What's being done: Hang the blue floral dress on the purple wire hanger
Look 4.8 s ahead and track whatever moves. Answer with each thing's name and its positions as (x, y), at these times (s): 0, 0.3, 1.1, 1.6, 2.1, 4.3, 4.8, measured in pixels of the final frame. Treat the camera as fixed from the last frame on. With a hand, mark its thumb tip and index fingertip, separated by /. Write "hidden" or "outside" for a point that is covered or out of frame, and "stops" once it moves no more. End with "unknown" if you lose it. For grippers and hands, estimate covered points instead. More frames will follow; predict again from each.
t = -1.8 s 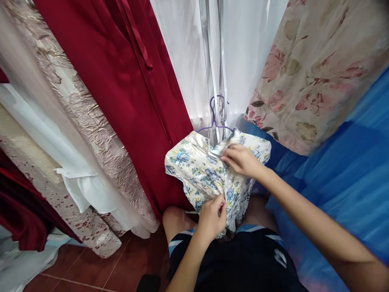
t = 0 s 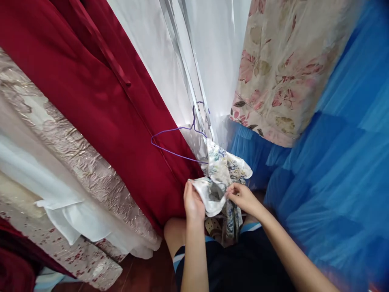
blue floral dress: (224, 187) (231, 201) (224, 187) (216, 178) (217, 183) (212, 182) (215, 177)
purple wire hanger: (191, 140) (191, 140) (191, 140) (191, 140) (191, 140) hidden (211, 131)
right hand: (226, 193)/(228, 194) (232, 205)/(222, 216) (233, 136)/(232, 139) (223, 140)/(219, 142) (234, 151)/(232, 140) (250, 161)/(252, 160) (229, 195)/(232, 190)

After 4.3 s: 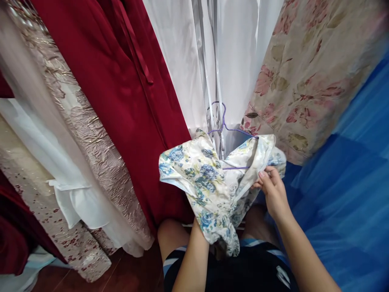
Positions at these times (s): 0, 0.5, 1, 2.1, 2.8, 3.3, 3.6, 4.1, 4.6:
blue floral dress: (218, 188) (219, 184) (215, 186) (223, 184) (227, 189) (229, 184) (235, 190) (236, 198) (234, 218)
right hand: (259, 173)/(261, 172) (231, 205)/(234, 200) (224, 200)/(227, 208) (229, 144)/(227, 150) (228, 152)/(231, 157) (235, 186)/(238, 190) (237, 192)/(239, 193) (245, 157)/(254, 147) (234, 192)/(227, 207)

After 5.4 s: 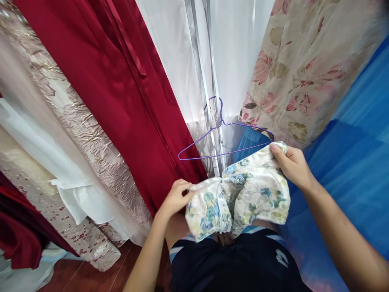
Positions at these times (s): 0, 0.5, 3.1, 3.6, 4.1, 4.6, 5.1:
blue floral dress: (237, 199) (226, 186) (208, 195) (217, 196) (213, 185) (211, 183) (222, 182)
left hand: (195, 190)/(195, 192) (192, 148)/(196, 144) unknown
right hand: (267, 150)/(270, 163) (241, 157)/(245, 167) (233, 208)/(228, 213) (232, 207)/(229, 217) (229, 202)/(231, 199) (226, 199)/(228, 202) (223, 205)/(228, 215)

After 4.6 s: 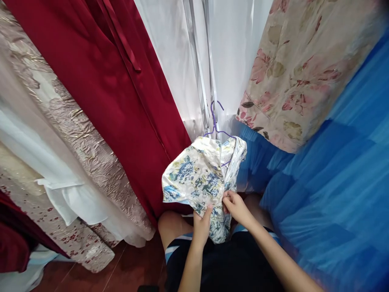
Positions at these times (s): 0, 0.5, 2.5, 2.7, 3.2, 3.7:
blue floral dress: (207, 182) (218, 181) (227, 213) (246, 213) (235, 206) (224, 193)
left hand: (209, 203)/(204, 198) (221, 213)/(223, 213) (236, 183)/(239, 180) (239, 204)/(243, 198) (200, 204)/(199, 213) (171, 171)/(175, 167)
right hand: (222, 198)/(224, 202) (219, 204)/(224, 214) unknown

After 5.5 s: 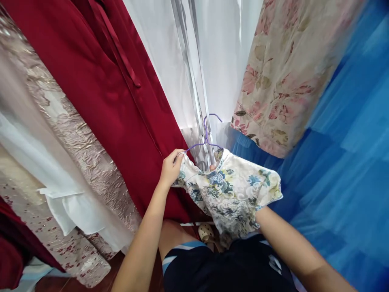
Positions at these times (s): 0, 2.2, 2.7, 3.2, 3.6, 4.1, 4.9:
blue floral dress: (228, 193) (161, 229) (221, 192) (213, 188) (211, 188) (209, 184) (211, 184)
purple wire hanger: hidden hidden (238, 150) (217, 141) (216, 146) (213, 139) (213, 139)

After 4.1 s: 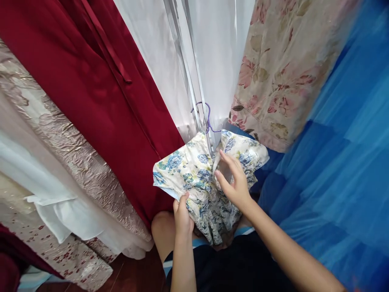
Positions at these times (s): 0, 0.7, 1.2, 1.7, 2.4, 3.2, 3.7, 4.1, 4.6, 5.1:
blue floral dress: (208, 182) (210, 182) (208, 184) (208, 183) (218, 178) (211, 188) (212, 178) (228, 179) (228, 205) (247, 225)
right hand: (220, 173)/(220, 155) (218, 192)/(219, 194) (215, 192)/(216, 193) (218, 195)/(220, 201) (216, 206)/(219, 212) (210, 160)/(212, 165) (217, 171)/(223, 176) (233, 184)/(237, 190) (235, 189)/(231, 194) (247, 203)/(245, 199)

